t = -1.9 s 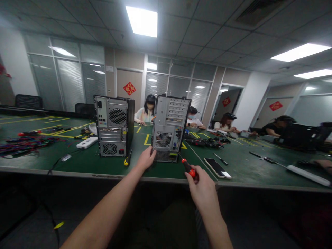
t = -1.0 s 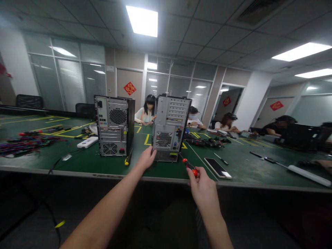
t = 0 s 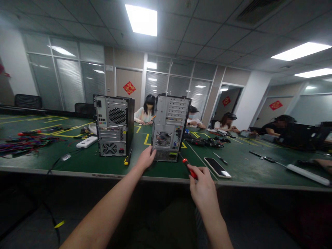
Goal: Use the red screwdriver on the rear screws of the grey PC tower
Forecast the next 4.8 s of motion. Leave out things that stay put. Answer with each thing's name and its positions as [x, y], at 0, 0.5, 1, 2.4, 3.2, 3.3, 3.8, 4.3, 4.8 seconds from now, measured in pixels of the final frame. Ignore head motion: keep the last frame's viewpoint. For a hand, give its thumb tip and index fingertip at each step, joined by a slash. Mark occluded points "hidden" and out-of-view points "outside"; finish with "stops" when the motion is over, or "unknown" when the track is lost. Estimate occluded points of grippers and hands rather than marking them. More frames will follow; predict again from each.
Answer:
right hand: [192, 173]/[188, 166] [188, 170]/[189, 169] [188, 170]/[190, 167] [193, 172]/[192, 166] [191, 173]/[189, 167] [190, 172]/[189, 167] [189, 171]/[188, 168] [189, 168]/[189, 165] [188, 168]/[189, 168]

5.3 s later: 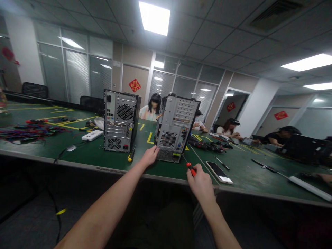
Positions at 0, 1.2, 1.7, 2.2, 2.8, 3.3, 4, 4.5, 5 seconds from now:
red and black screwdriver: [191, 169] [161, 172] [158, 166] [158, 167] [166, 173] [167, 173] [170, 174] [167, 178] [166, 178]
left hand: [158, 149]/[159, 153] [140, 140]/[148, 146] unknown
right hand: [190, 170]/[192, 171] [161, 173]/[161, 174] [158, 168]/[158, 167] [158, 169]/[158, 169] [164, 173]/[165, 175] [165, 173]/[166, 175] [168, 175]/[169, 176] [167, 181]/[167, 179] [166, 180]/[165, 179]

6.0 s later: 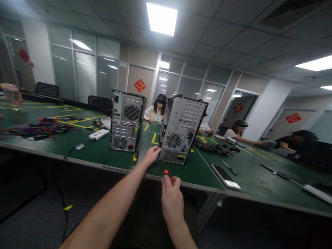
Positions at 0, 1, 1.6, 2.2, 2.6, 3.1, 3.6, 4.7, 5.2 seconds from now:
right hand: [164, 181]/[163, 178] [161, 191]/[157, 180] [161, 192]/[158, 180] [163, 191]/[159, 180] [167, 192]/[160, 184] [166, 191]/[159, 183] [168, 191]/[159, 184] [167, 193]/[158, 184] [165, 191]/[158, 182]

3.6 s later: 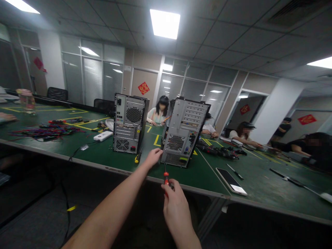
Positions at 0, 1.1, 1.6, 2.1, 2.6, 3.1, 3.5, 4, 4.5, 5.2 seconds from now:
right hand: [169, 195]/[160, 186] [168, 196]/[160, 187] [166, 194]/[160, 185] [164, 190]/[161, 184] [166, 195]/[159, 185] [167, 196]/[158, 188] [164, 194]/[160, 184] [164, 192]/[160, 183] [165, 194]/[159, 185] [163, 190]/[161, 182]

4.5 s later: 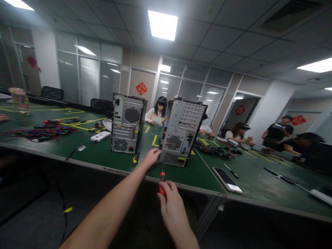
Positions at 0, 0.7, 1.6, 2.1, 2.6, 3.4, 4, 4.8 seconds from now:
right hand: [163, 193]/[158, 185] [162, 189]/[159, 181] [165, 199]/[160, 189] [164, 198]/[162, 188] [165, 197]/[163, 189] [166, 198]/[161, 188] [166, 198]/[162, 187] [169, 199]/[161, 186]

